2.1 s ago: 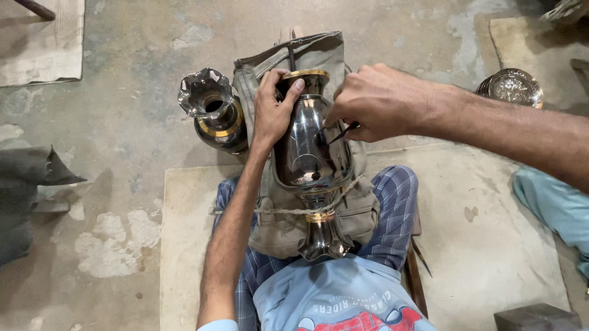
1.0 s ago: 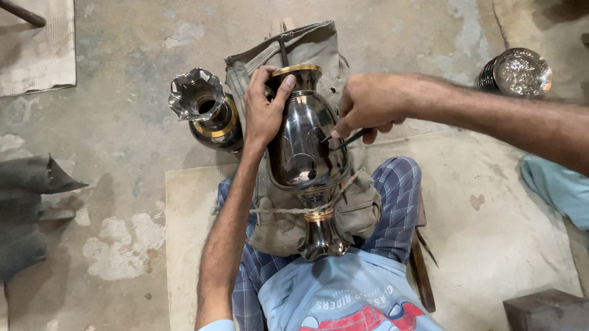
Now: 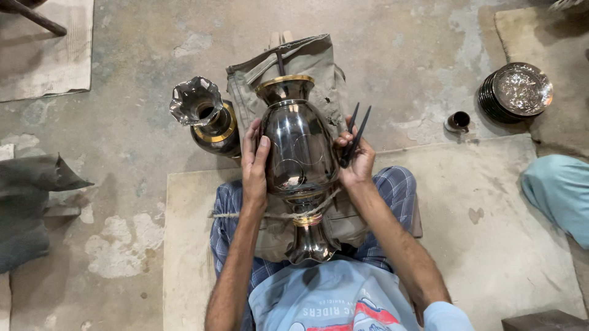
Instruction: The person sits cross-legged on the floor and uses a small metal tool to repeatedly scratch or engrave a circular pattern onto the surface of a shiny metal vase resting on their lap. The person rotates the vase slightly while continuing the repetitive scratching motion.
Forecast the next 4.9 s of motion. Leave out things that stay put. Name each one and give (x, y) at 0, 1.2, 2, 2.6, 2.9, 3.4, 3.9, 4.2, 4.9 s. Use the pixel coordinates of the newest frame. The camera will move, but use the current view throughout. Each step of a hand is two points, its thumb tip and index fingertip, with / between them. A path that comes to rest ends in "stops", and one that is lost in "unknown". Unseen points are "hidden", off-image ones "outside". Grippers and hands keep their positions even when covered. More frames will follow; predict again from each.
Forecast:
black metal divider compass: (354, 136) (333, 136) (319, 138) (320, 146) (320, 151) (326, 145) (327, 145) (326, 145) (336, 133)
left hand: (264, 133)/(259, 113) (307, 147)/(311, 122) (308, 149)/(313, 131) (281, 140)/(285, 123) (313, 153)/(319, 134) (319, 148)/(322, 129) (319, 149)/(325, 129) (318, 149)/(323, 130) (316, 144)/(322, 126)
right hand: (356, 105)/(342, 93) (353, 137)/(340, 124) (331, 137)/(320, 127) (329, 150)/(299, 153) (334, 160)/(327, 153) (339, 157)/(337, 151) (340, 157)/(337, 152) (341, 157)/(340, 153) (317, 123)/(317, 93)

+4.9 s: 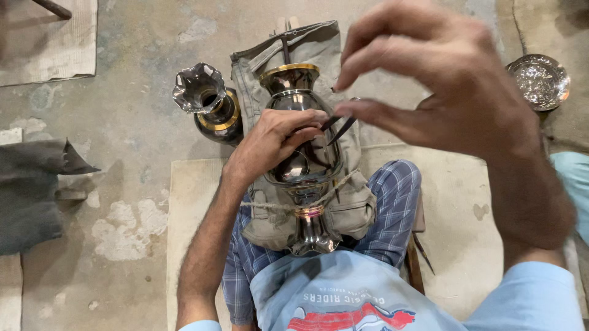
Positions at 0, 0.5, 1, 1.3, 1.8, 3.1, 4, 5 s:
black metal divider compass: (340, 124) hidden hidden hidden (319, 130) (343, 138) (334, 123) (359, 127)
left hand: (320, 135)/(326, 117) (293, 93)/(288, 77) (300, 72)/(289, 70) (303, 71)/(290, 68) (304, 69)/(292, 60) (300, 69)/(290, 66) (287, 66)/(276, 53) (256, 127)/(264, 114)
right hand: (320, 113)/(320, 82) (330, 139)/(333, 131) (357, 163)/(372, 144) (335, 169)/(341, 161) (327, 117)/(325, 127) (341, 144)/(365, 149) (338, 133)/(331, 118) (364, 107)/(345, 90)

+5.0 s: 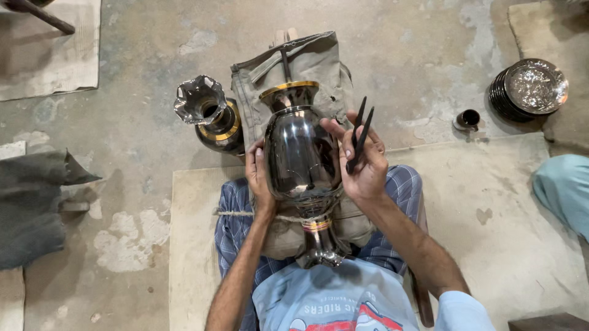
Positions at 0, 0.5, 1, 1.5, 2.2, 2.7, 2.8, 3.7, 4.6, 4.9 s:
black metal divider compass: (359, 135) (371, 135) (360, 138) (358, 148) (322, 144) (321, 144) (321, 143) hidden (329, 152) (329, 151)
left hand: (256, 137)/(264, 123) (257, 138)/(266, 121) (269, 134)/(269, 113) (280, 142)/(282, 130) (312, 153)/(317, 136) (310, 153)/(316, 136) (311, 153)/(315, 136) (277, 135)/(279, 116) (318, 155)/(322, 141) (319, 156)/(322, 141)
right hand: (363, 115)/(344, 99) (374, 110)/(354, 99) (361, 110)/(345, 99) (372, 153)/(355, 136) (332, 147)/(321, 136) (332, 147)/(317, 136) (332, 147)/(317, 136) (343, 157)/(321, 156) (347, 162)/(339, 161) (345, 161)/(339, 160)

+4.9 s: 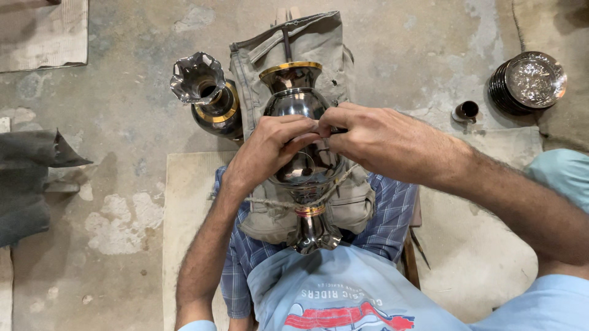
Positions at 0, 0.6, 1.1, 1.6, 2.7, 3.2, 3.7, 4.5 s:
black metal divider compass: (329, 138) (329, 132) (330, 125) (331, 124) hidden hidden hidden (336, 126)
left hand: (318, 142)/(322, 127) (315, 134)/(318, 118) (317, 134)/(321, 111) (317, 135)/(320, 111) (310, 65)/(296, 61) (313, 65)/(301, 63) (313, 78)/(298, 59) (311, 64)/(296, 60)
right hand: (345, 148)/(338, 147) (322, 142)/(318, 127) (337, 129)/(336, 108) (350, 117)/(342, 103) (353, 158)/(348, 147) (339, 173)/(344, 164) (317, 115)/(322, 118) (342, 118)/(332, 115)

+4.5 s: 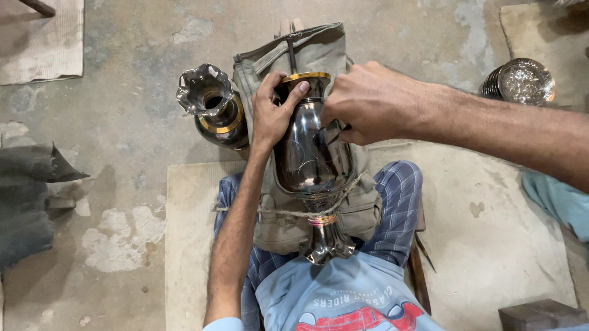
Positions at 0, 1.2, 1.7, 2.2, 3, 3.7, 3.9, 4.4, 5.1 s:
black metal divider compass: (339, 133) hidden (386, 111) (365, 130) (326, 134) (319, 139) stops
left hand: (313, 73)/(297, 70) (307, 72)/(291, 67) (271, 128)/(261, 108) (253, 136)/(261, 111) (305, 149)/(306, 128) (309, 147)/(311, 128) stops
right hand: (344, 126)/(333, 123) (325, 112)/(323, 122) (380, 83)/(363, 77) (374, 107)/(346, 94) (347, 133)/(333, 122) (325, 144)/(315, 130) (325, 143)/(313, 129) (325, 143)/(314, 130) (330, 134)/(312, 128)

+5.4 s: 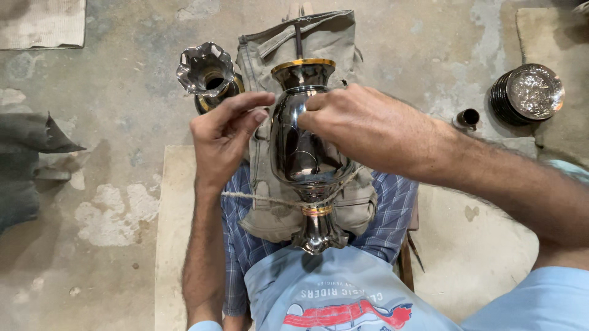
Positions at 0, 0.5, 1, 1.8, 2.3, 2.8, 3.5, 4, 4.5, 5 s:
left hand: (266, 115)/(266, 95) (290, 128)/(293, 113) (316, 139)/(320, 125) (316, 133)/(318, 118) (314, 136)/(317, 121) (302, 140)/(316, 120) (314, 137)/(320, 123) (316, 136)/(318, 123) (316, 132)/(321, 112) (315, 130)/(318, 115)
right hand: (335, 129)/(321, 123) (341, 142)/(339, 149) (350, 157)/(343, 153) (333, 151)/(324, 143) (344, 144)/(336, 145) (324, 143)/(315, 138) (345, 145)/(345, 147) (347, 141)/(336, 148) (334, 137)/(334, 134) (340, 133)/(332, 128)

